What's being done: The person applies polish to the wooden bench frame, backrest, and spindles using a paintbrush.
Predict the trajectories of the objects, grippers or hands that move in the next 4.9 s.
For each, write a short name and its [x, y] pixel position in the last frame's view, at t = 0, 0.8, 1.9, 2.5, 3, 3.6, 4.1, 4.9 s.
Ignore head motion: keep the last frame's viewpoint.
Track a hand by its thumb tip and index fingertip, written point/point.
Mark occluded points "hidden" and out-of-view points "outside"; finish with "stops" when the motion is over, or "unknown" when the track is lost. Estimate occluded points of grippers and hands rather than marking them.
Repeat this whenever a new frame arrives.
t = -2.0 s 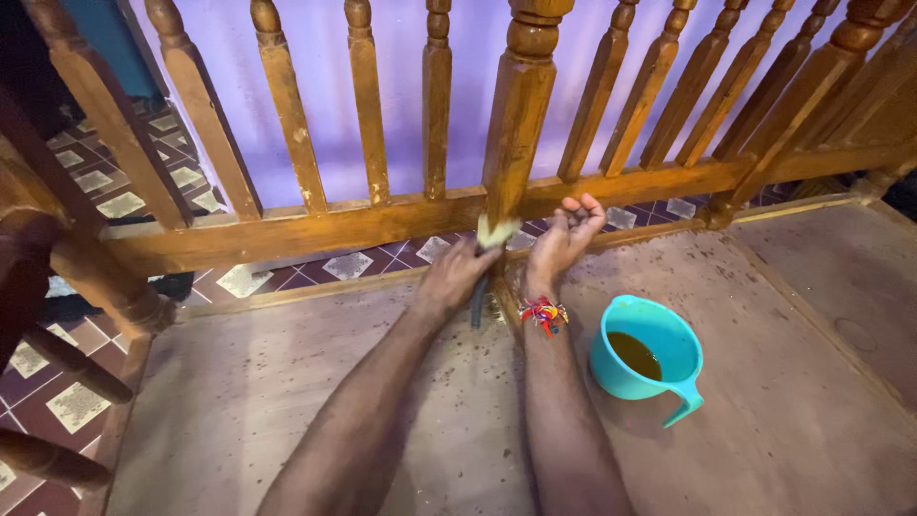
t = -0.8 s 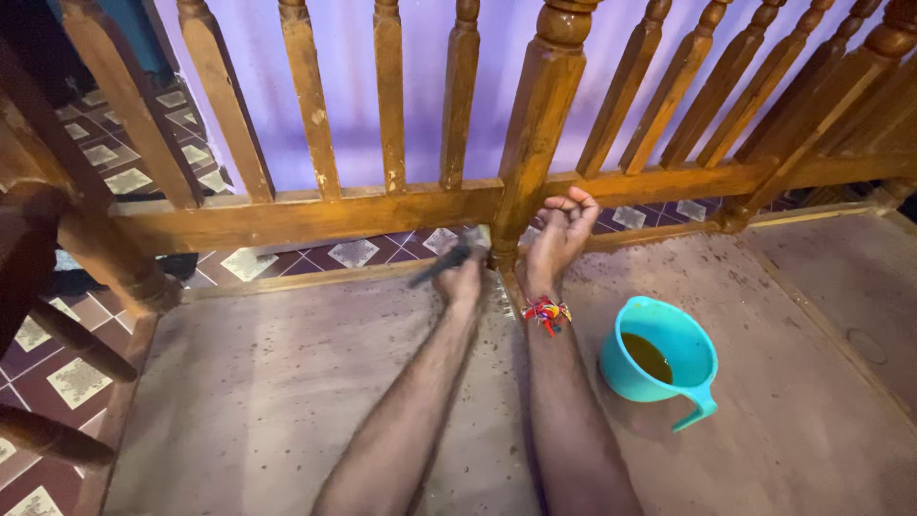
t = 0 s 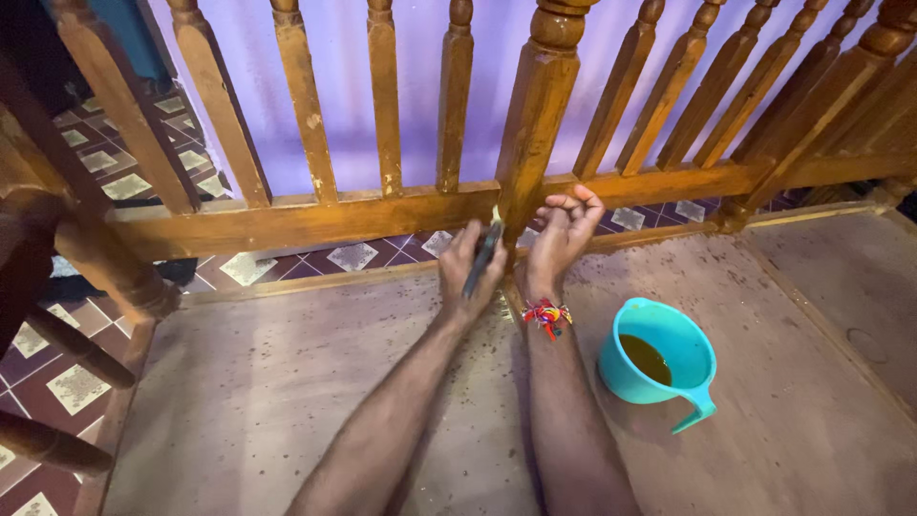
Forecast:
paintbrush with dark handle: [484, 252] [445, 264] [510, 251] [461, 271] [431, 275] [483, 265] [692, 336] [455, 279]
left hand: [497, 243]/[490, 238] [459, 251]/[446, 243] [410, 283]/[421, 267] [409, 287]/[419, 271] stops
right hand: [557, 208]/[576, 190] [473, 271]/[454, 229] [499, 240]/[507, 220] [466, 280]/[464, 256] [451, 263]/[456, 250] [490, 283]/[496, 277] [669, 354]/[669, 335] [453, 294]/[444, 266]

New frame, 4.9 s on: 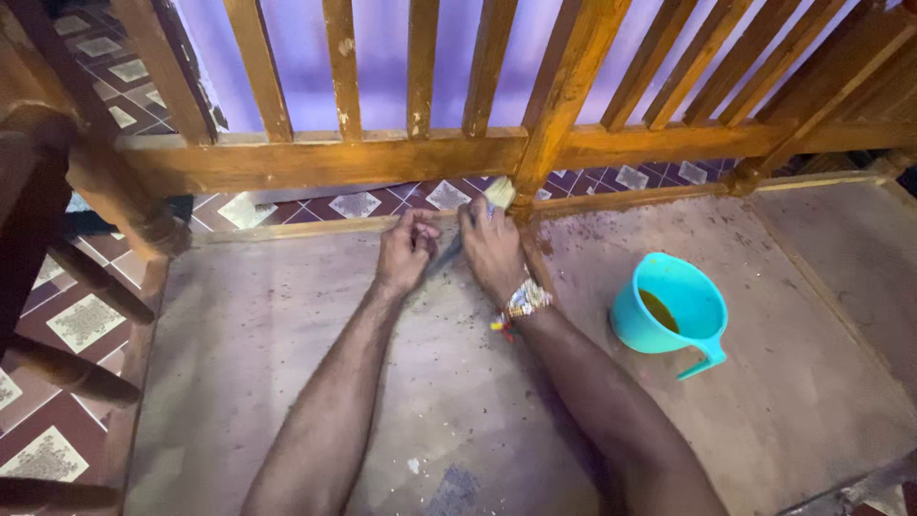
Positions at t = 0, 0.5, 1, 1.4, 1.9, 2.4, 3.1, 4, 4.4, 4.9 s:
paintbrush with dark handle: [476, 222] [467, 216] [452, 209] [449, 207] [447, 212] [450, 213] [556, 230] [500, 235] [554, 233] [575, 234]
left hand: [422, 229]/[432, 217] [410, 218]/[412, 206] [404, 216]/[409, 203] [401, 215]/[400, 202] [396, 217]/[394, 198] [396, 217]/[394, 199] [396, 214]/[397, 199] [403, 216]/[402, 202] stops
right hand: [473, 236]/[466, 208] [470, 221]/[474, 201] [465, 219]/[470, 198] [460, 213]/[466, 208] [460, 214]/[466, 206] [463, 217]/[469, 213] [543, 225]/[545, 206] [506, 221]/[506, 199] [546, 222]/[563, 201] [574, 227]/[584, 214]

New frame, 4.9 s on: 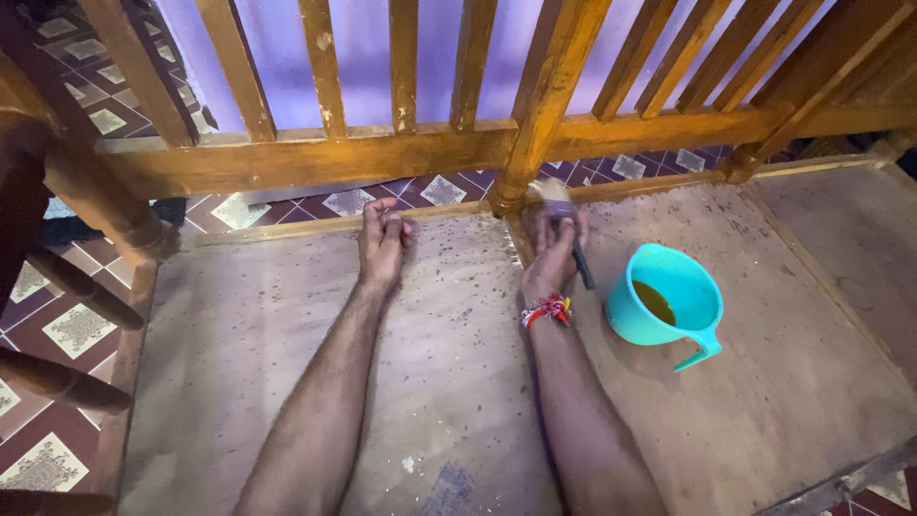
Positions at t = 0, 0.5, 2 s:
paintbrush with dark handle: [567, 229] [572, 230] [432, 207]
left hand: [395, 216]/[395, 202] [395, 215]/[394, 202] [452, 206]/[449, 184]
right hand: [565, 222]/[575, 208] [559, 219]/[570, 206] [514, 238]/[538, 219]

